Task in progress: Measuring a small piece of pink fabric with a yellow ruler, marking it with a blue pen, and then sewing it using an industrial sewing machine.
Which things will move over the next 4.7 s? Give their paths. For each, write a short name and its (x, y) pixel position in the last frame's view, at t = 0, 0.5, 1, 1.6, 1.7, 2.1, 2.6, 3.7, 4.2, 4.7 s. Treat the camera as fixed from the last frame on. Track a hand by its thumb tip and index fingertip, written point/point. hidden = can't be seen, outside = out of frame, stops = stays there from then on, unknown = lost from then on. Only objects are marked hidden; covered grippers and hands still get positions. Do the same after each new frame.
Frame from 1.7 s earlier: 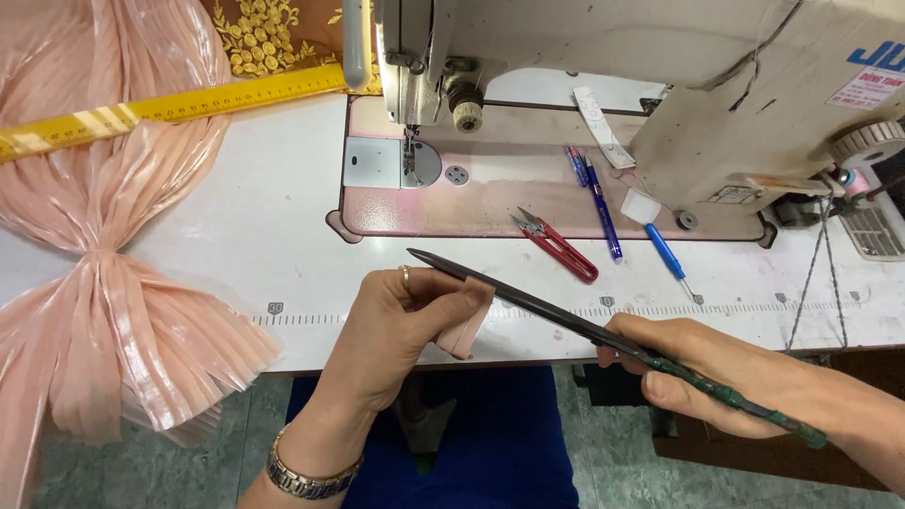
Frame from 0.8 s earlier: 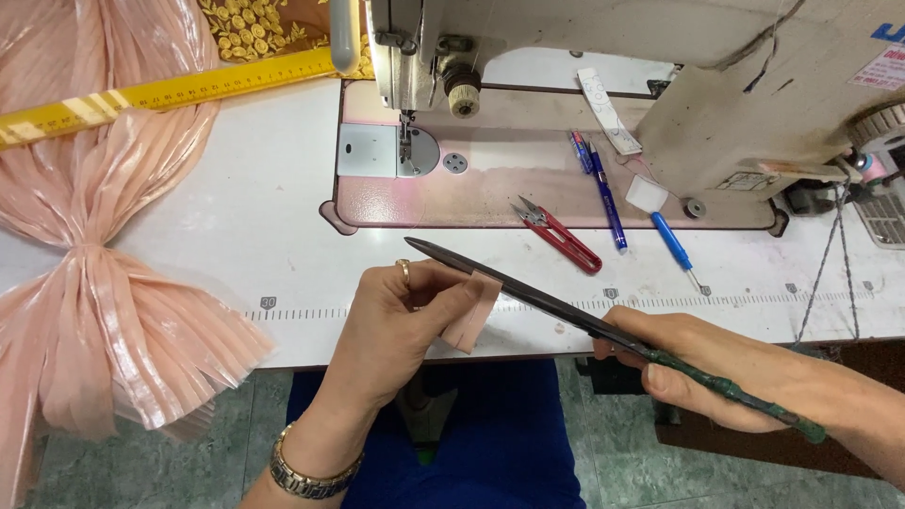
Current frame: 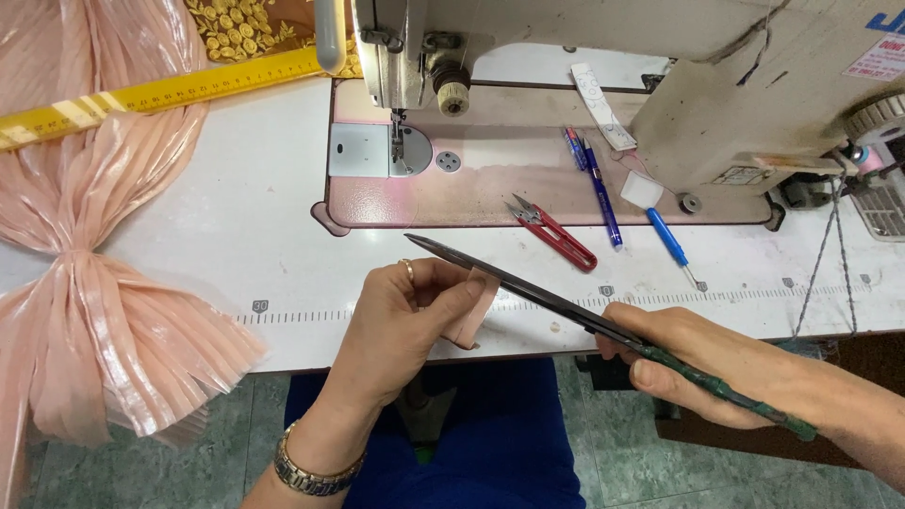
large green-handled scissors: (617, 334) (629, 335) (629, 334) (627, 335) (630, 335) (634, 340) (649, 345) outside outside outside
left hand: (480, 286)/(486, 289) (488, 283)/(497, 286) (487, 282)/(497, 286) (484, 281)/(495, 290) (488, 280)/(497, 290) (493, 284)/(503, 291) (504, 285)/(512, 293) unknown
right hand: (631, 360)/(604, 371) (658, 369)/(606, 329) (648, 367)/(603, 373) (645, 370)/(613, 376) (652, 372)/(617, 377) (657, 379)/(617, 380) (652, 379)/(628, 386) (900, 447)/(860, 443) outside outside

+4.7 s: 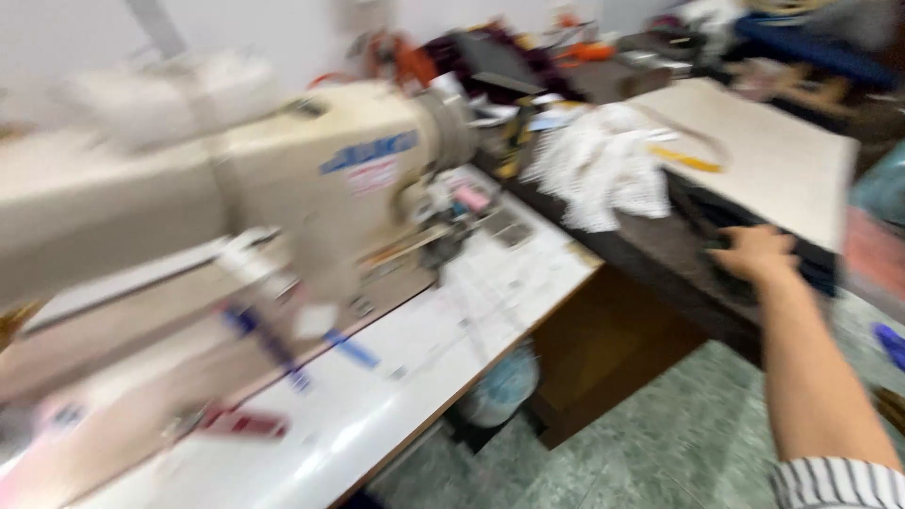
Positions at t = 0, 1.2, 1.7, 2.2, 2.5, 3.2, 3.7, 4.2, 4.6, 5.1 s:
large green-handled scissors: (710, 238) hidden (692, 276) hidden hidden hidden hidden hidden hidden hidden
small pink fabric piece: hidden outside outside (260, 468) hidden hidden hidden hidden hidden hidden
left hand: (201, 480)/(205, 498) outside outside/(195, 485) unknown
right hand: (715, 251)/(721, 226) (178, 461)/(198, 464) (522, 374)/(514, 372) (258, 443)/(267, 441) unknown

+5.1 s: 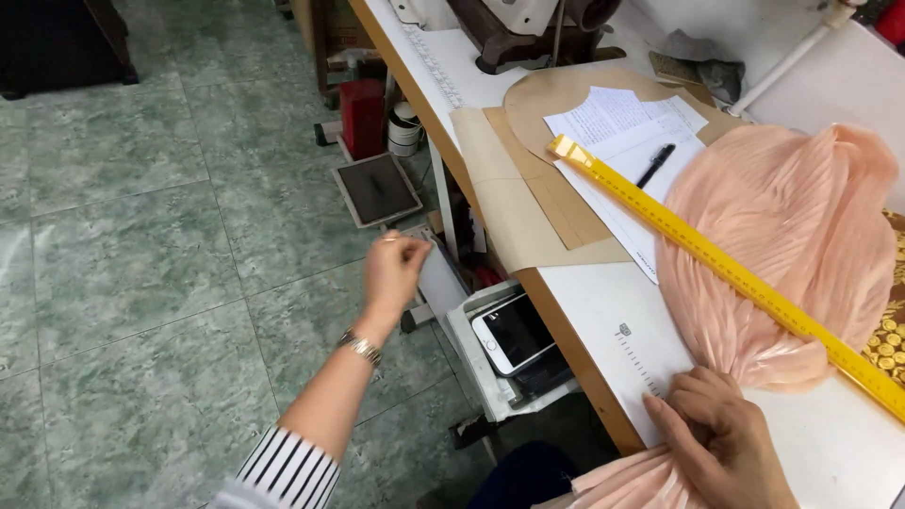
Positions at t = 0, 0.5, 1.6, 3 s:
gathered pleated pink fabric: (733, 351) (721, 356) (710, 354) (705, 350)
white smartphone: (515, 334) (515, 334) (503, 294) (503, 291)
left hand: (429, 245)/(430, 251) (458, 242)/(464, 238) (479, 329)/(515, 322) (508, 358)/(515, 305)

